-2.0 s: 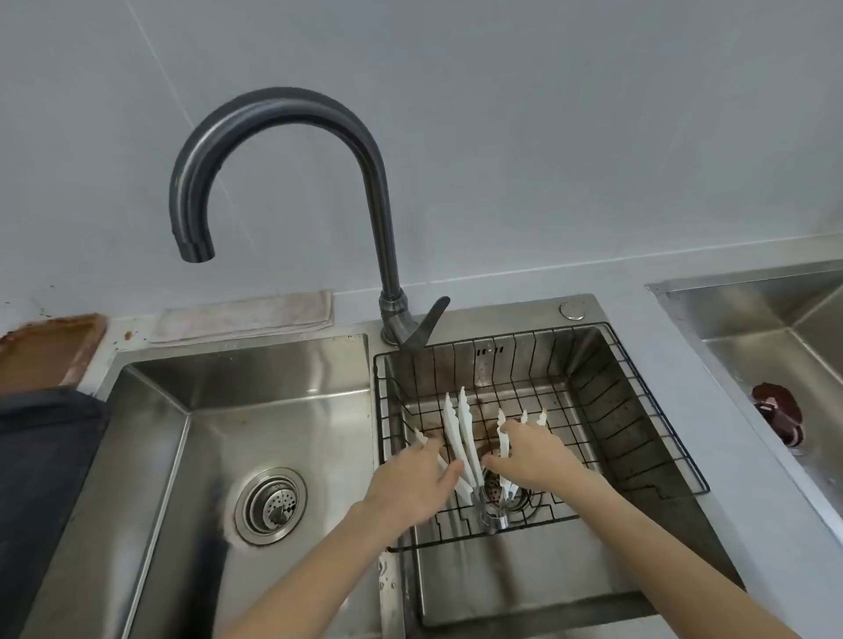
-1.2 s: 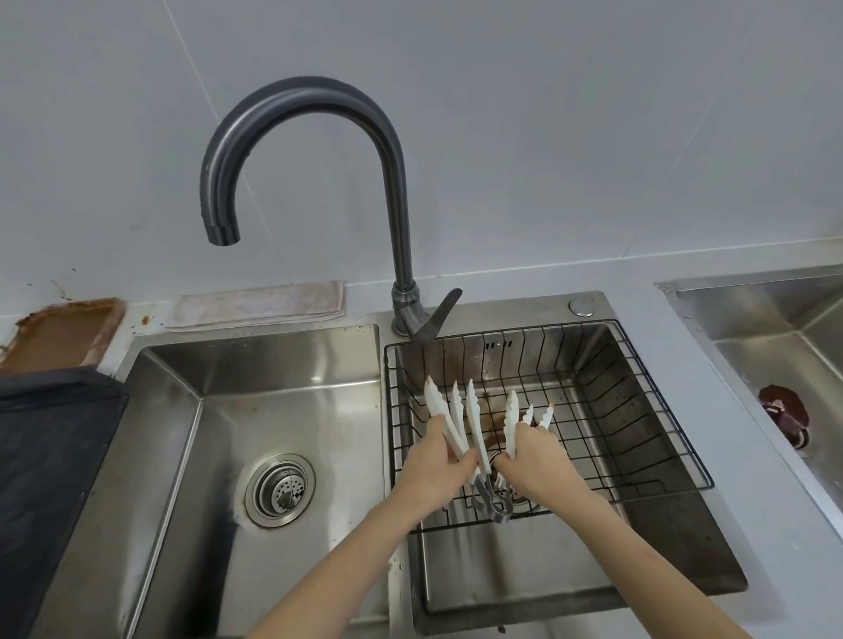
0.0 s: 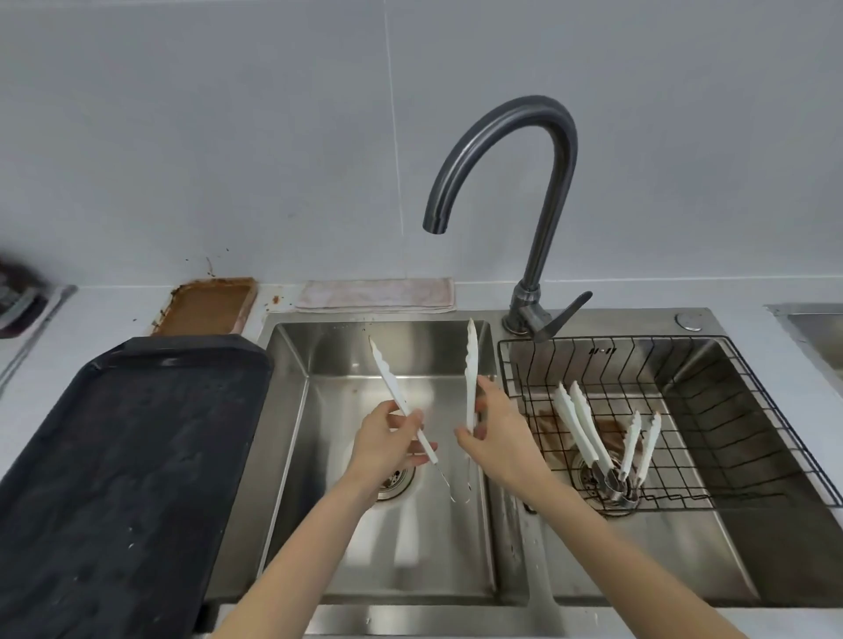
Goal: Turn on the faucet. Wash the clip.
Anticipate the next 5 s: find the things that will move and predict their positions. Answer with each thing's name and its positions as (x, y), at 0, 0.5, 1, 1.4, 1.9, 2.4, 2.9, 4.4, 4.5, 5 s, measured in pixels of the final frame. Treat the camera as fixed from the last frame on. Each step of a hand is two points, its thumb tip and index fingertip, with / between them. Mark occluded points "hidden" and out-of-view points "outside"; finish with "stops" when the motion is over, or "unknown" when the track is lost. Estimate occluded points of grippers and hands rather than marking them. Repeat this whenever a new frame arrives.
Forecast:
white plastic tongs: (440, 403) (424, 375) (426, 354) (422, 361) (419, 365) (412, 375) (403, 404) (398, 403) (395, 403) (422, 405)
left hand: (420, 409)/(420, 411) (400, 376)/(403, 376) (404, 358)/(409, 354) (400, 364)/(402, 358) (397, 368)/(400, 365) (393, 378)/(396, 373) (387, 421)/(397, 418) (371, 370)/(369, 379) (363, 372)/(364, 378) (403, 377)/(405, 379)
right hand: (453, 422)/(471, 366) (547, 316)/(570, 306) (572, 298)/(580, 301) (575, 301)/(577, 303) (575, 305)/(579, 306) (482, 331)/(505, 327) (415, 350)/(418, 349) (419, 313)/(406, 331) (414, 318)/(402, 328) (431, 329)/(428, 323)

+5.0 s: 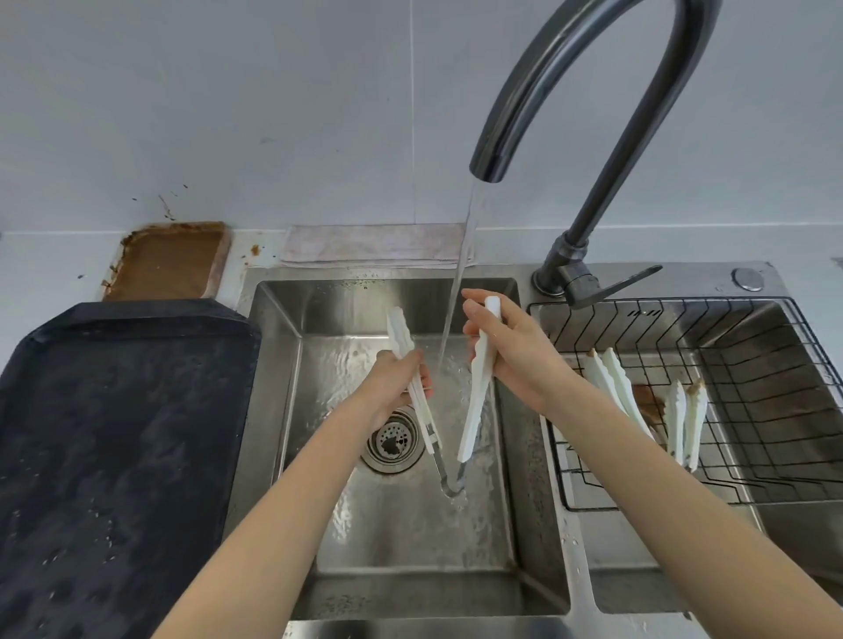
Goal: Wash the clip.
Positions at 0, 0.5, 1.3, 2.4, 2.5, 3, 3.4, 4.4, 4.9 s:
white plastic tongs: (448, 393) (487, 390) (458, 397) (463, 400) (468, 394) (450, 344) (479, 346) (439, 344) (444, 366)
left hand: (421, 354)/(422, 355) (460, 316)/(477, 323) (458, 285)/(478, 324) (461, 275)/(469, 304) (449, 277)/(464, 306) (404, 312)/(411, 311) (475, 291)/(481, 279) (414, 317)/(391, 283) (414, 353)/(404, 341)
right hand: (463, 304)/(458, 295) (517, 308)/(514, 314) (476, 329)/(458, 339) (497, 316)/(479, 319) (491, 305)/(477, 309) (434, 262)/(431, 251) (490, 289)/(482, 276) (444, 247)/(438, 258) (454, 327)/(464, 304)

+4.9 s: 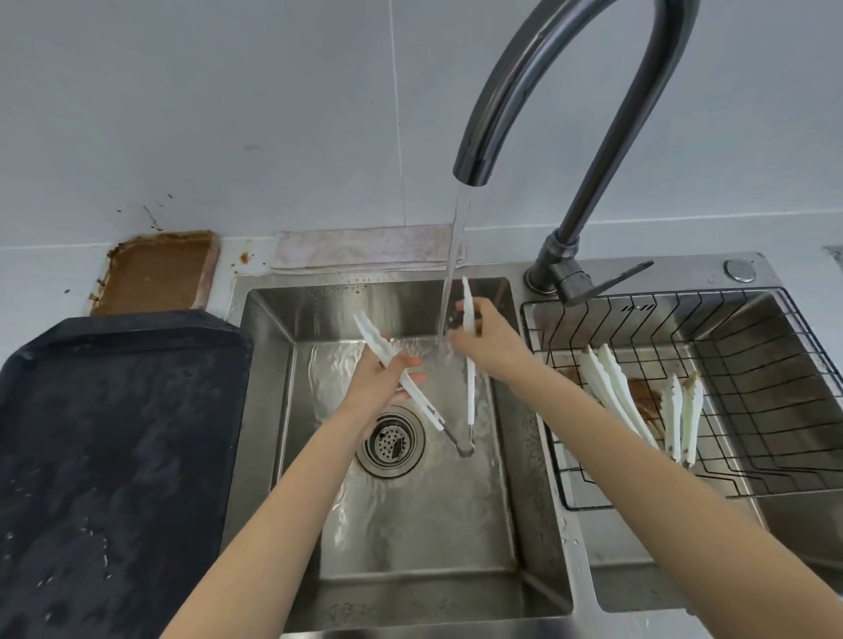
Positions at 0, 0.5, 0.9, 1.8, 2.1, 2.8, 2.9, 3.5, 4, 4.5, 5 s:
white plastic tongs: (439, 369) (434, 410) (439, 419) (438, 419) (443, 425) stops
white plastic tongs: (644, 415) (644, 415) (644, 415) (644, 415) (644, 415) (644, 415) (644, 415) (646, 423) (604, 408) (474, 411) (470, 393)
left hand: (407, 357)/(397, 344) (407, 398)/(395, 390) (420, 416)/(409, 409) (420, 408)/(409, 387) (439, 396)/(435, 358) (620, 423)/(628, 382) (627, 429)/(640, 393) (641, 447)/(642, 422) (593, 441)/(615, 408) (450, 358)/(442, 357) (448, 319)/(454, 321)
right hand: (447, 330)/(456, 306) (454, 407)/(453, 406) (451, 423)/(456, 415) (456, 404)/(464, 380) (487, 400)/(483, 357) (667, 419)/(651, 403) (677, 422)/(661, 402) (667, 416)/(667, 393) (614, 405)/(638, 348) (506, 417)/(509, 353) (463, 415)/(476, 383)

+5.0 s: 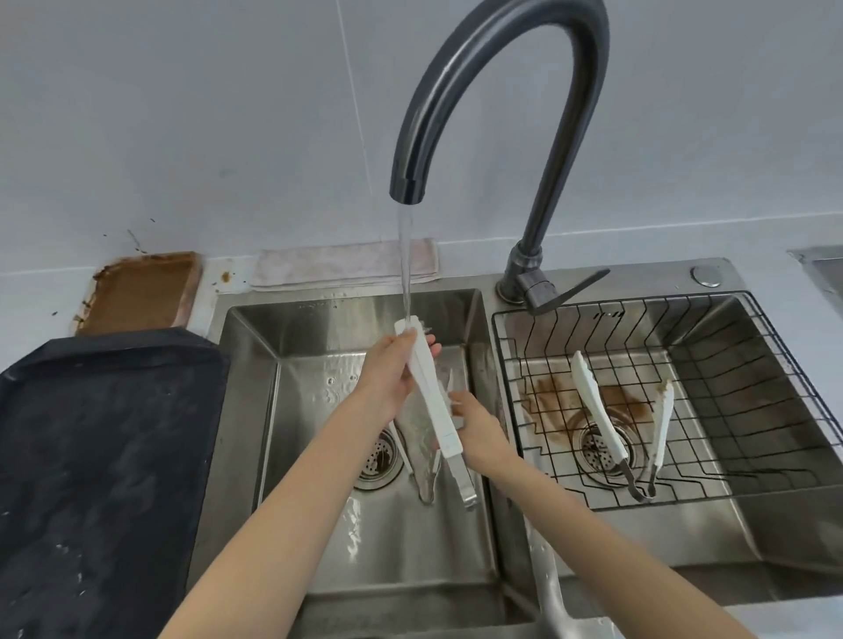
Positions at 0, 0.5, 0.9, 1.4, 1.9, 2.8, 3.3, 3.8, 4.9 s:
white plastic tongs: (441, 402) (440, 412) (453, 375) (447, 390) (403, 397) (394, 391) (396, 409) (424, 400) (399, 330)
left hand: (415, 331)/(424, 332) (397, 322)/(414, 345) (395, 341)/(406, 331) (382, 325)/(398, 330) (332, 367)/(345, 360) (350, 304)/(352, 327) (356, 296)/(360, 323) (391, 314)/(393, 309) (360, 322)/(347, 291)
right hand: (432, 424)/(448, 392) (451, 408)/(465, 372) (464, 377)/(465, 353) (443, 362)/(446, 370) (395, 342)/(394, 342) (407, 317)/(396, 323) (405, 340)/(390, 345) (435, 331)/(436, 300) (381, 266)/(382, 256)

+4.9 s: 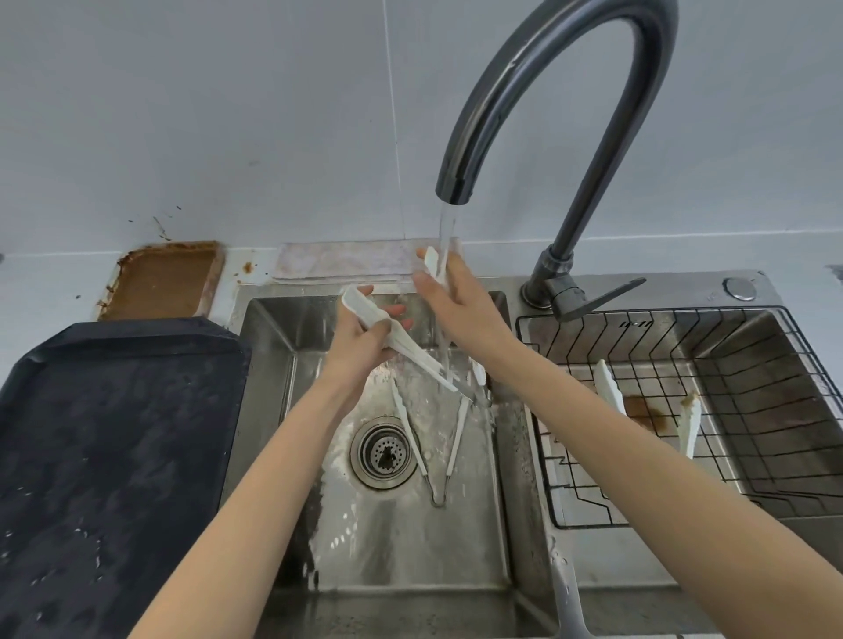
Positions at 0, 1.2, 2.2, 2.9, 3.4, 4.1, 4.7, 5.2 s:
white plastic tongs: (428, 332) (431, 471) (433, 452) (437, 463) stops
white plastic tongs: (655, 430) (655, 430) (655, 430) (655, 430) (655, 430) (656, 434) (628, 417) (496, 415)
left hand: (386, 321)/(373, 289) (402, 461)/(394, 441) (405, 447)/(408, 439) (449, 389)/(450, 367) (579, 411)/(573, 380) (656, 449)/(626, 410) (623, 450)/(598, 375) (477, 434)/(440, 371)
right hand: (414, 266)/(413, 255) (456, 453)/(467, 455) (462, 433)/(470, 429) (498, 381)/(501, 353) (657, 415)/(655, 401) (671, 444)/(687, 417) (654, 422)/(686, 365) (520, 417)/(557, 364)

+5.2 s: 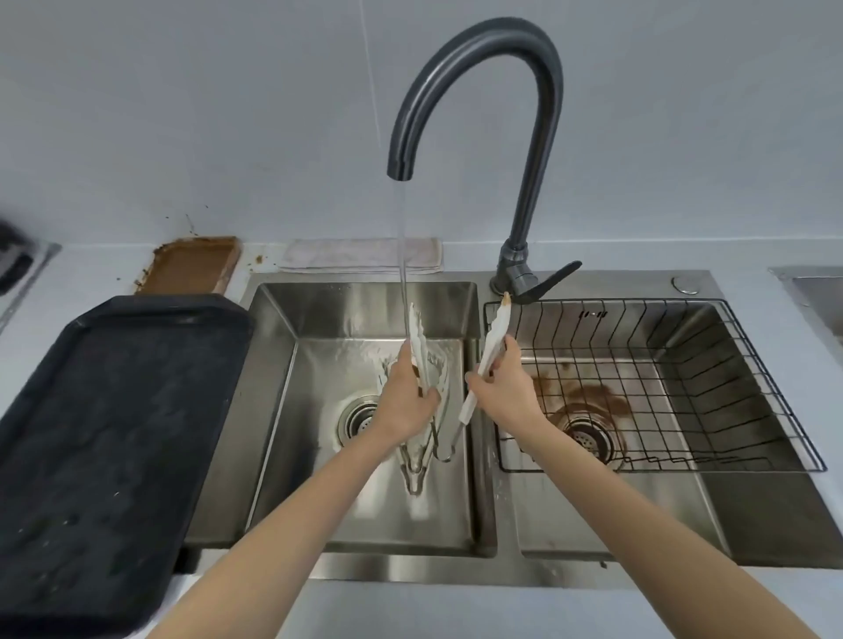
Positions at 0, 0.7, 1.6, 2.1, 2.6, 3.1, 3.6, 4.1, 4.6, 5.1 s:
white plastic tongs: (453, 373) (430, 358) (424, 362) (424, 373) (436, 359) (402, 361) (403, 357) (399, 367) (400, 361) (381, 319)
left hand: (434, 384)/(407, 335) (398, 296)/(406, 311) (390, 273)/(408, 290) (387, 294)/(395, 297) (399, 278)/(408, 279) (348, 317)/(351, 310) (326, 308)/(367, 313) (352, 300)/(339, 313) (349, 296)/(338, 306) (323, 246)/(325, 269)
right hand: (469, 370)/(507, 332) (443, 354)/(450, 341) (434, 374)/(422, 370) (440, 367)/(431, 361) (452, 354)/(442, 355) (422, 286)/(413, 293) (393, 282)/(403, 282) (403, 283)/(392, 305) (404, 280)/(396, 289) (404, 310)/(393, 313)

